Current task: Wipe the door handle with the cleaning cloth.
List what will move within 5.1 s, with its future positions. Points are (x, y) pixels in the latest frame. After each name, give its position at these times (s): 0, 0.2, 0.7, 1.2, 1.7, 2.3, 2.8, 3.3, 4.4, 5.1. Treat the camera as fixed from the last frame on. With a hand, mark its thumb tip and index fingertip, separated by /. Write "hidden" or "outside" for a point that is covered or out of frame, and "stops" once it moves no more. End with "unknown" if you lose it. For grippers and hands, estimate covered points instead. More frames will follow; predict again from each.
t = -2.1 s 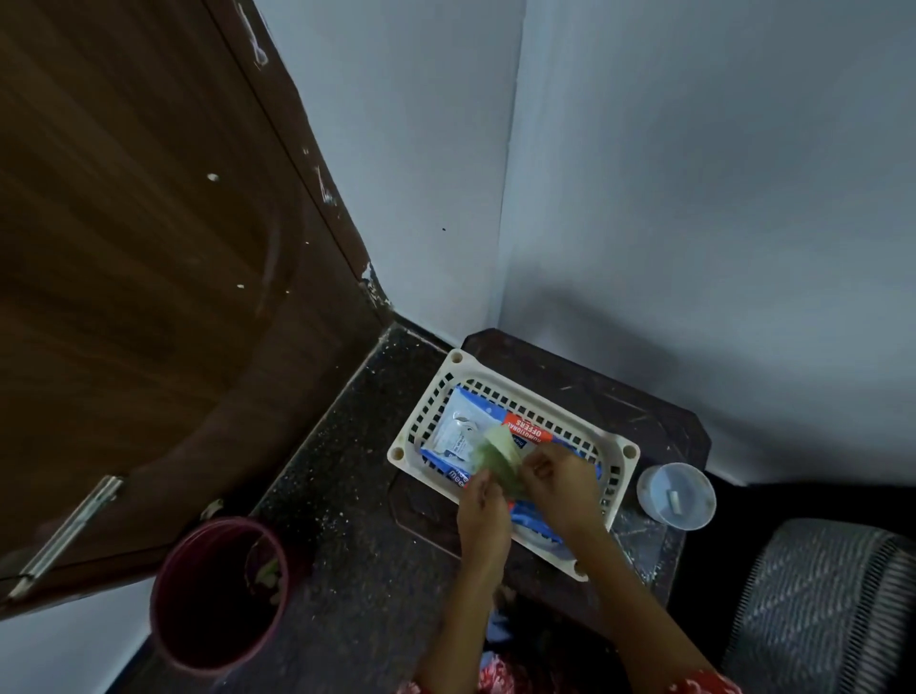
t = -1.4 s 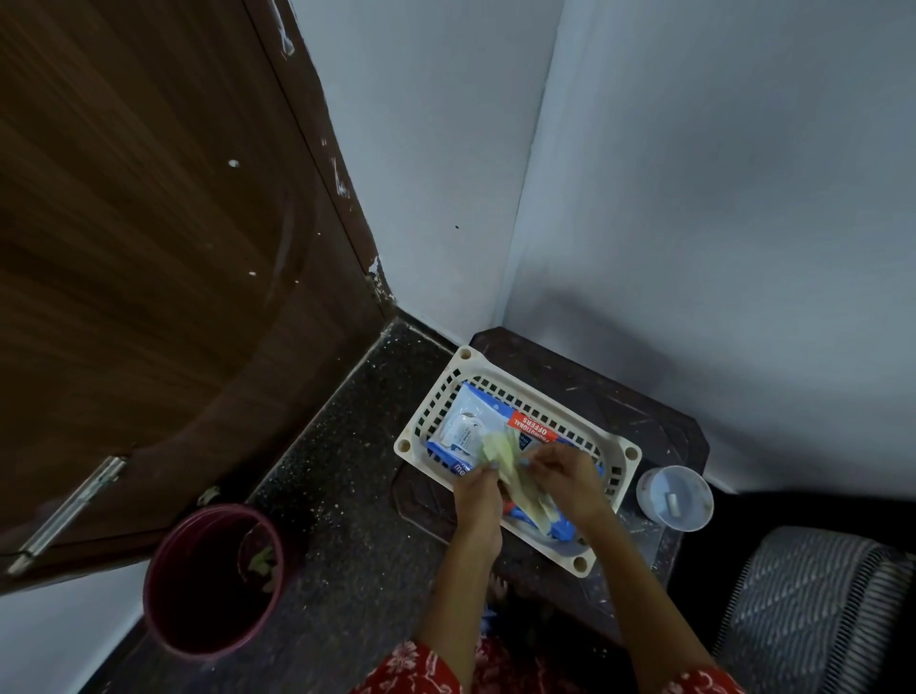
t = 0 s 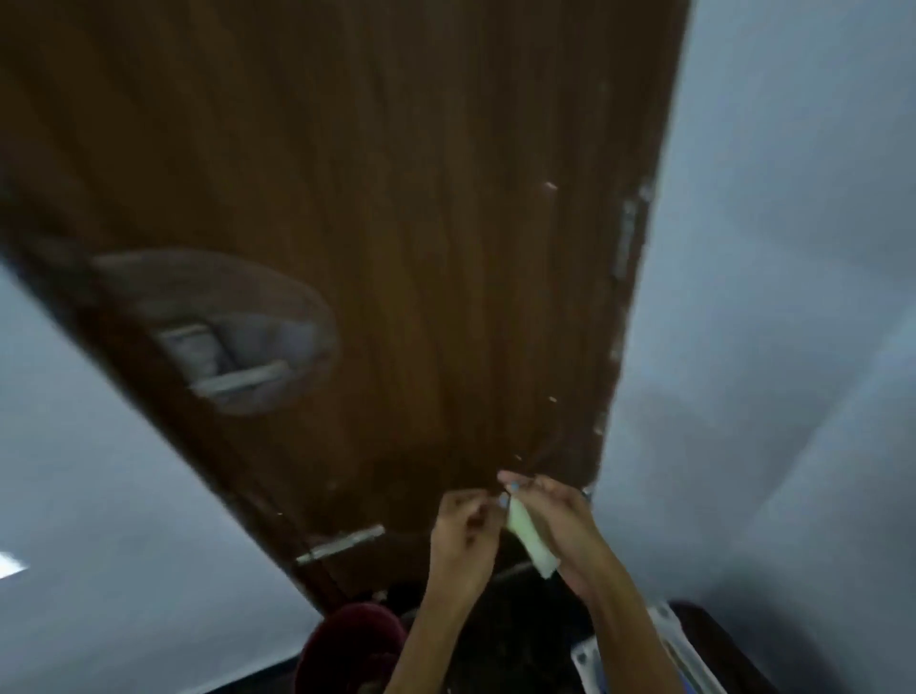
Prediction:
pale yellow-green cleaning cloth: (531, 537) (379, 489) (246, 406) (259, 382) (281, 388) (279, 376) (234, 374) (262, 379) (264, 395) (268, 398)
left hand: (498, 508)/(505, 498) (375, 481)/(378, 474) (219, 419)/(234, 405) (194, 396)/(244, 400) (191, 392)/(241, 394) (188, 393)/(242, 393) (192, 395)/(240, 394) (179, 400)/(232, 397) (153, 389)/(201, 381) (149, 384)/(201, 379)
right hand: (508, 494)/(498, 493) (358, 465)/(358, 474) (243, 417)/(244, 397) (258, 387)/(264, 370) (284, 392)/(285, 372) (279, 385)/(276, 364) (233, 394)/(235, 372) (260, 390)/(261, 364) (272, 397)/(276, 384) (266, 391)/(265, 381)

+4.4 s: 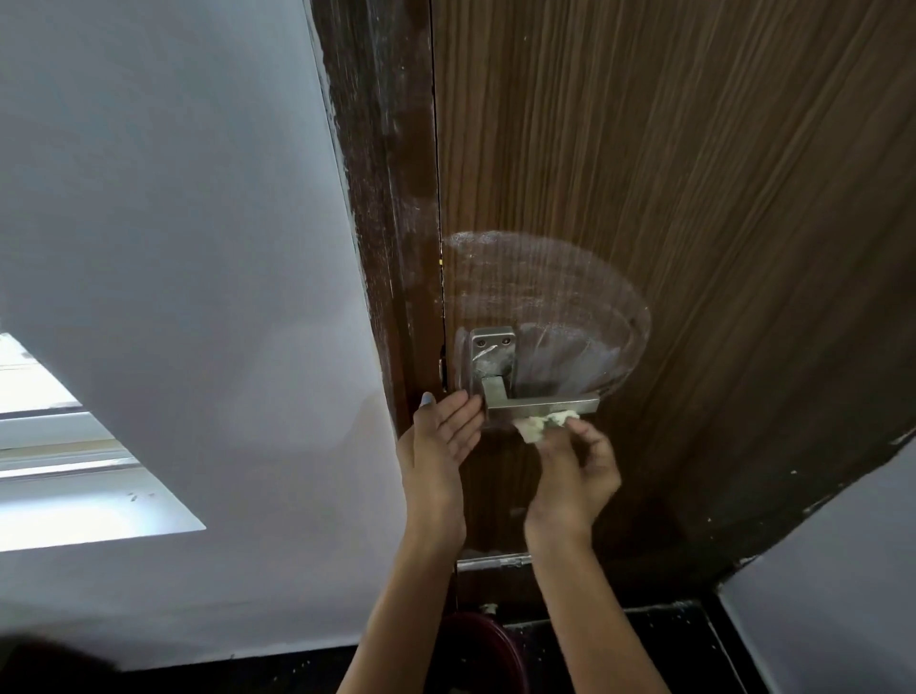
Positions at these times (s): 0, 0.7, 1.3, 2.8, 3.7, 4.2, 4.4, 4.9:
pale yellow-green cleaning cloth: (542, 425) (546, 430) (543, 433) (487, 412) (496, 403) (506, 384) (476, 366) (490, 362)
left hand: (424, 396)/(466, 390) (424, 390)/(468, 388) (411, 407)/(457, 396) (442, 433)/(486, 427) (420, 417)/(460, 401) (427, 426)/(472, 410) (432, 427)/(478, 415) (436, 424)/(486, 419)
right hand: (549, 429)/(566, 417) (545, 421)/(543, 407) (542, 424)/(532, 409) (476, 402)/(470, 394) (511, 410)/(485, 384) (521, 393)/(511, 363) (493, 376)/(477, 359) (506, 377)/(489, 356)

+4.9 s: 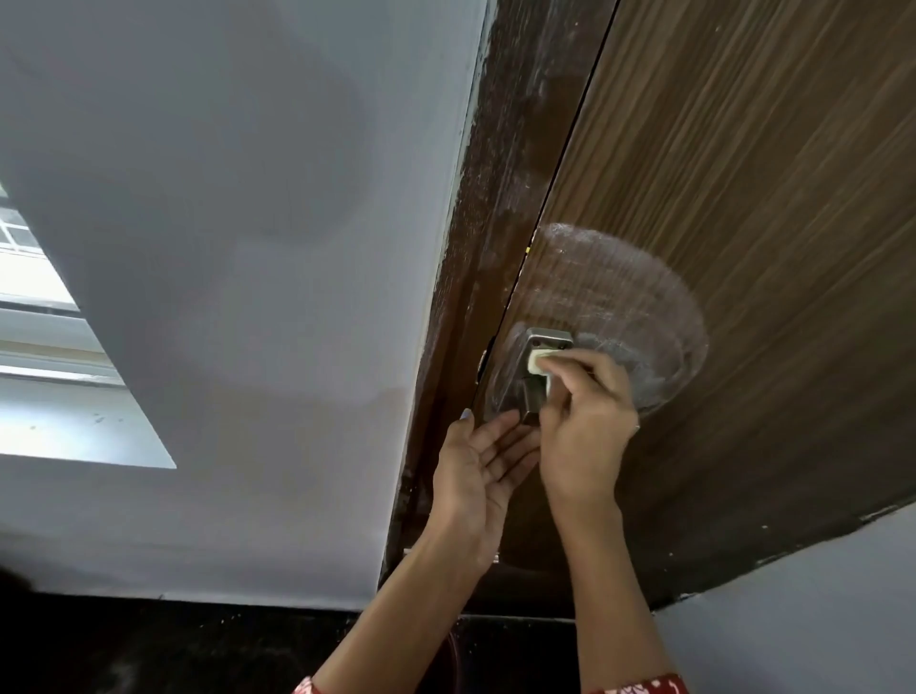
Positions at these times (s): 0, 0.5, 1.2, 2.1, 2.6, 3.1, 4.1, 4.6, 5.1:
pale yellow-green cleaning cloth: (541, 363) (537, 373) (541, 344) (542, 375) (511, 375) (532, 388) (529, 376) (539, 335) (527, 376)
left hand: (468, 415)/(518, 421) (468, 411)/(519, 420) (464, 408)/(517, 418) (460, 402)/(505, 398) (437, 396)/(485, 391) (434, 390)/(482, 386) (376, 359)/(422, 354) (364, 357)/(420, 359) (362, 356)/(418, 360)
right hand: (554, 383)/(542, 358) (553, 382)/(541, 362) (553, 361)/(550, 332) (556, 380)/(547, 364) (525, 394)/(511, 384) (531, 403)/(525, 386) (449, 407)/(486, 363) (463, 390)/(526, 330) (506, 395)/(527, 370)

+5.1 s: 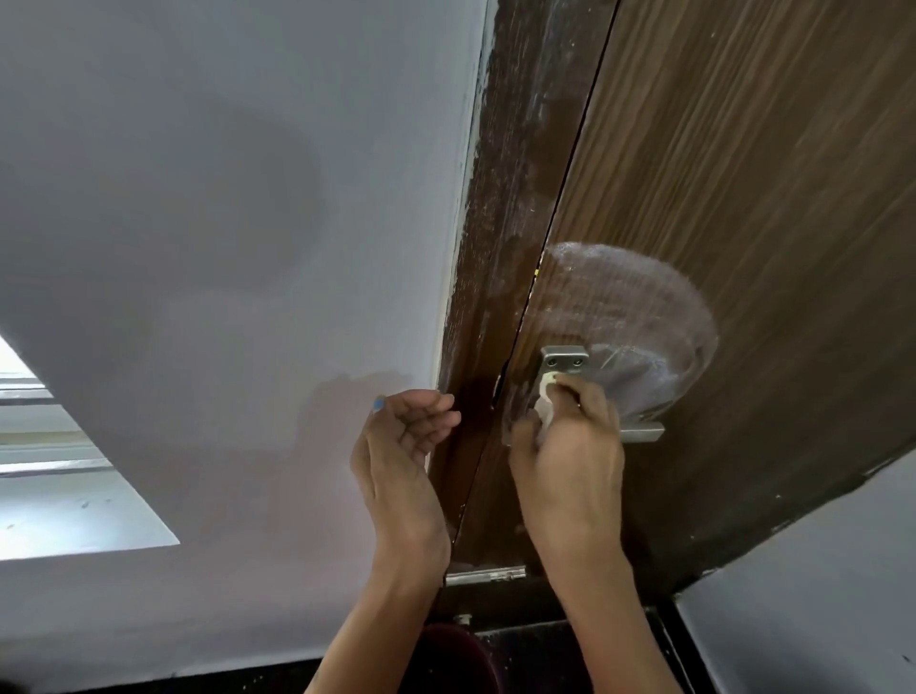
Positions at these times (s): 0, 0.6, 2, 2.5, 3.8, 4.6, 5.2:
pale yellow-green cleaning cloth: (547, 396) (530, 418) (569, 409) (562, 414) (627, 431) (575, 413) (602, 411)
left hand: (377, 405)/(438, 401) (381, 418)/(439, 418) (424, 416)/(489, 412) (491, 397)/(541, 400) (526, 441)/(541, 412) stops
right hand: (528, 419)/(546, 390) (513, 458)/(538, 413) (561, 422)/(577, 400) (553, 431)/(553, 414) (611, 455)/(618, 422) (571, 453)/(575, 414) (599, 447)/(598, 413)

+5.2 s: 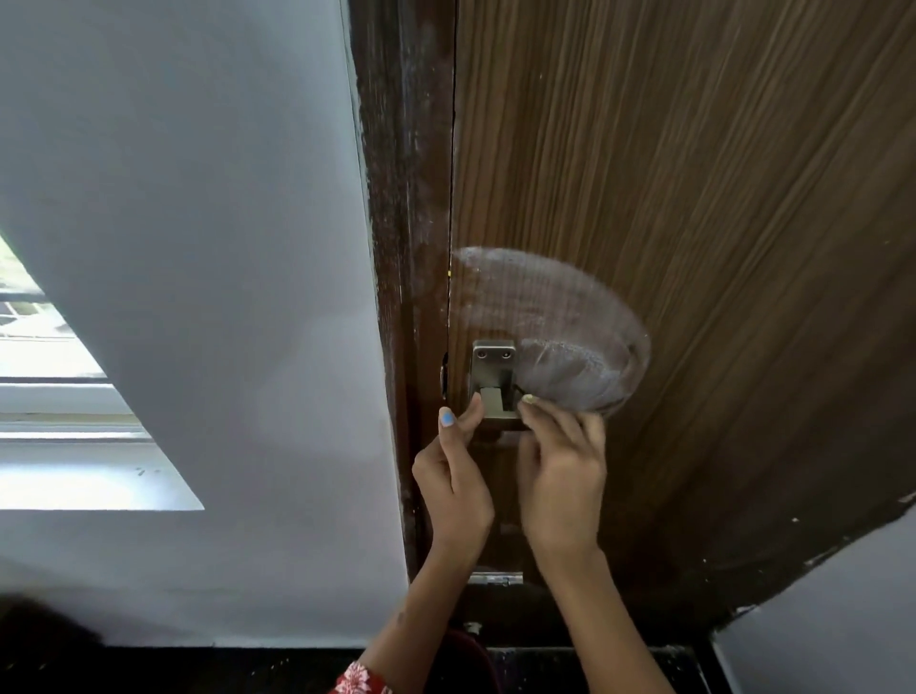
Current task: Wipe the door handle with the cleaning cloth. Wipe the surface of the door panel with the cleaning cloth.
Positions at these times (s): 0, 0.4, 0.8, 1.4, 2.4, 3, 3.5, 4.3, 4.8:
pale yellow-green cleaning cloth: (528, 401) (509, 405) (518, 409) (496, 406) (524, 254) (446, 261) (463, 253) (539, 266) (480, 298)
left hand: (443, 415)/(479, 396) (441, 417)/(476, 395) (450, 425)/(478, 396) (440, 416)/(478, 397) (374, 264)/(331, 206) (374, 249)/(335, 186) (378, 256)/(340, 196) (378, 258)/(341, 201) (382, 269)/(348, 217)
right hand: (524, 433)/(525, 403) (510, 447)/(503, 414) (519, 454)/(512, 419) (494, 451)/(493, 413) (504, 269)/(535, 220) (448, 288)/(450, 255) (464, 277)/(472, 251) (539, 287)/(539, 263) (484, 320)/(488, 299)

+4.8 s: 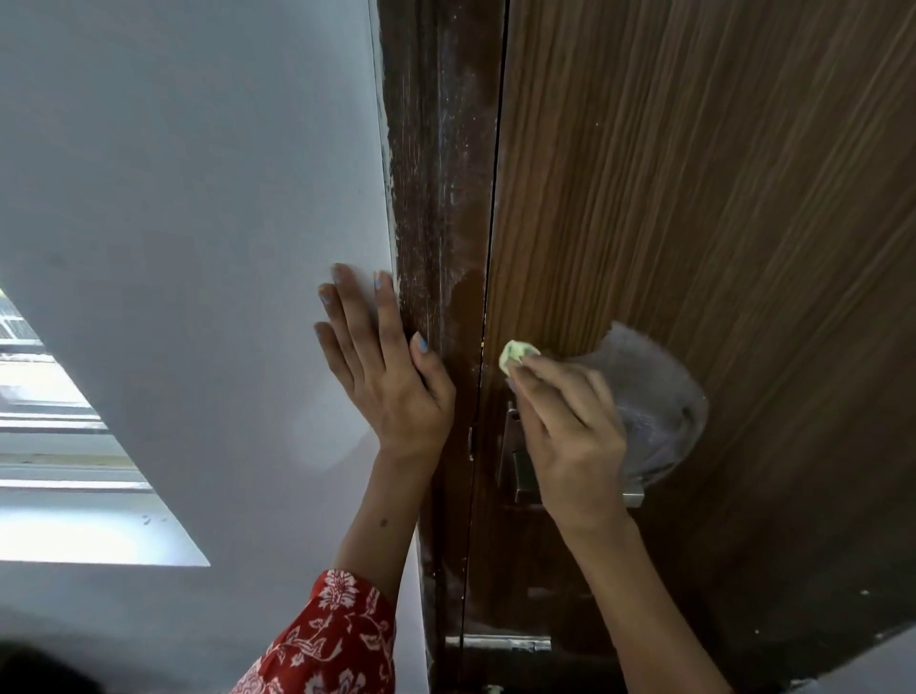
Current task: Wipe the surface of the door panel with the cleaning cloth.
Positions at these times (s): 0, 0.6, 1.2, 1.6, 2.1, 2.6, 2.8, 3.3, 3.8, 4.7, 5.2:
pale yellow-green cleaning cloth: (517, 356) (513, 373) (523, 382) (579, 350) (576, 359) (589, 344) (611, 335) (631, 341) (617, 342) (679, 358) (655, 384)
left hand: (409, 326)/(373, 271) (410, 327)/(375, 272) (428, 312)/(387, 256) (432, 309)/(393, 259) (432, 310)/(394, 259) (443, 288)/(411, 227) (442, 288)/(414, 228) (449, 268)/(404, 203) (447, 275)/(403, 214) (445, 280)/(406, 218) (448, 289)/(405, 231)
right hand: (522, 381)/(526, 358) (518, 399)/(519, 374) (529, 406)/(524, 378) (577, 376)/(583, 352) (578, 380)/(581, 359) (589, 368)/(593, 344) (614, 357)/(618, 332) (627, 363)/(637, 341) (620, 366)/(621, 342) (669, 385)/(679, 362) (649, 408)/(656, 387)

